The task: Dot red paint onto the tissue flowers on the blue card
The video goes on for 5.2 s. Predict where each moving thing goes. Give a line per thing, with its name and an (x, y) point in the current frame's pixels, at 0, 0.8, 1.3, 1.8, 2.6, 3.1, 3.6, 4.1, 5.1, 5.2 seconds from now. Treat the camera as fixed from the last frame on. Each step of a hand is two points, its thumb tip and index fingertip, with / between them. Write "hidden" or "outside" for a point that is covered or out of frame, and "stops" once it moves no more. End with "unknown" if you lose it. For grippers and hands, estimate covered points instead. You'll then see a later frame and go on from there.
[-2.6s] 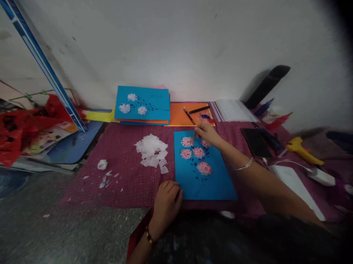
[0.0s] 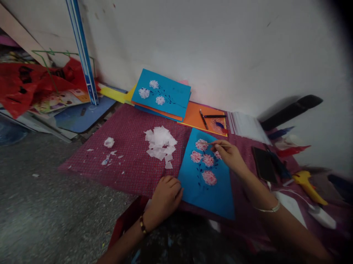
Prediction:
thin wooden paint stick: (217, 144) (216, 141) (208, 145) (220, 146) (294, 162) (271, 143) (254, 129) (242, 120) hidden hidden
left hand: (195, 188)/(194, 191) (202, 165)/(202, 165) (204, 151)/(201, 147) (204, 150)/(201, 146) (197, 146)/(202, 144) stops
right hand: (228, 143)/(224, 143) (226, 141)/(222, 142) (217, 145)/(213, 143) (236, 146)/(231, 146) (320, 177)/(313, 175) (262, 146)/(266, 143) (259, 148)/(263, 145) (254, 137)/(257, 135) (261, 130)/(264, 126) (262, 131)/(265, 127)

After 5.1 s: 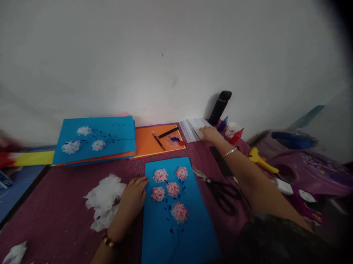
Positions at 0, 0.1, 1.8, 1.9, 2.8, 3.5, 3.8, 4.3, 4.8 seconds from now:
black brush pen with gold markings: (159, 142) (159, 142) (159, 142) (156, 142) (181, 205) outside outside (239, 254) (254, 235)
left hand: (156, 187)/(162, 180) (156, 187)/(162, 180) (163, 189)/(161, 185) (163, 189)/(161, 185) (164, 197)/(164, 178) outside outside outside outside

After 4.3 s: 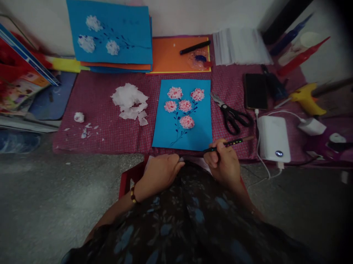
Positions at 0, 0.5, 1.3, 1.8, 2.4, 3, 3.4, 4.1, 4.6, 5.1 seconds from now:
black brush pen with gold markings: (228, 144) (251, 136) (213, 102) (230, 96) (214, 106) (215, 118) (225, 124) (226, 125) (223, 125) (222, 125)
left hand: (197, 162)/(188, 166) (170, 135)/(171, 141) (163, 129)/(166, 129) (211, 149)/(208, 146) (198, 146)/(193, 147) (159, 132)/(164, 137) (177, 139)/(178, 142) (174, 134)/(175, 138) (184, 130)/(183, 133) (183, 128)/(182, 132)
right hand: (232, 140)/(228, 146) (248, 131)/(245, 131) (223, 108)/(220, 112) (234, 108)/(231, 108) (220, 115)/(221, 113) (223, 121)/(223, 120) (231, 122)/(231, 120) stops

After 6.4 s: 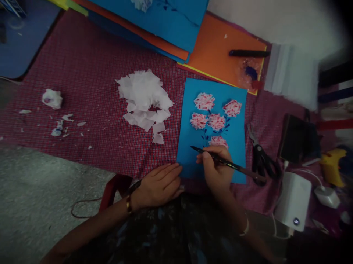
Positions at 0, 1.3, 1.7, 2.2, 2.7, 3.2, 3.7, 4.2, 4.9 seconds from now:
right hand: (217, 150)/(218, 150) (211, 149)/(211, 146) (212, 148)/(212, 146) (212, 150)/(212, 147) stops

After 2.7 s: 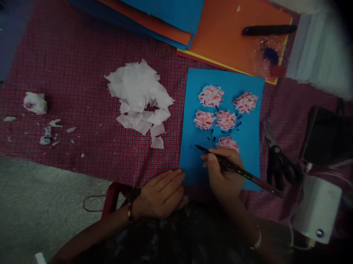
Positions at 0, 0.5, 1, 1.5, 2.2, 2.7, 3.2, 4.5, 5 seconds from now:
black brush pen with gold markings: (236, 169) (233, 168) (236, 168) (236, 168) (237, 168) (245, 171) (241, 183) (232, 176) (230, 176)
right hand: (221, 154)/(223, 151) (218, 153)/(219, 151) (220, 154)/(220, 151) (221, 154)/(221, 152) (221, 153)/(220, 153) (228, 155)/(226, 154) (223, 167)/(225, 166) (218, 164)/(220, 162) (217, 164)/(219, 163)

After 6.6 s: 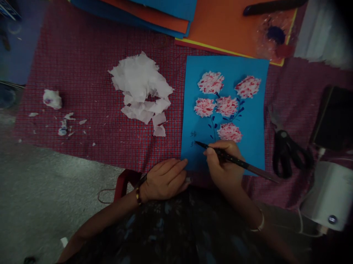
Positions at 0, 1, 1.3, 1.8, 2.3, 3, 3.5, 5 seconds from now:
black brush pen with gold markings: (234, 160) (238, 161) (242, 162) (257, 170) (230, 174) (232, 172) (228, 173) (256, 185)
right hand: (221, 149)/(222, 147) (223, 149)/(224, 149) (224, 149)/(225, 149) (239, 155)/(234, 153) (219, 162)/(219, 159) (220, 160)/(221, 157) (218, 162)/(217, 161) (248, 174)/(246, 171)

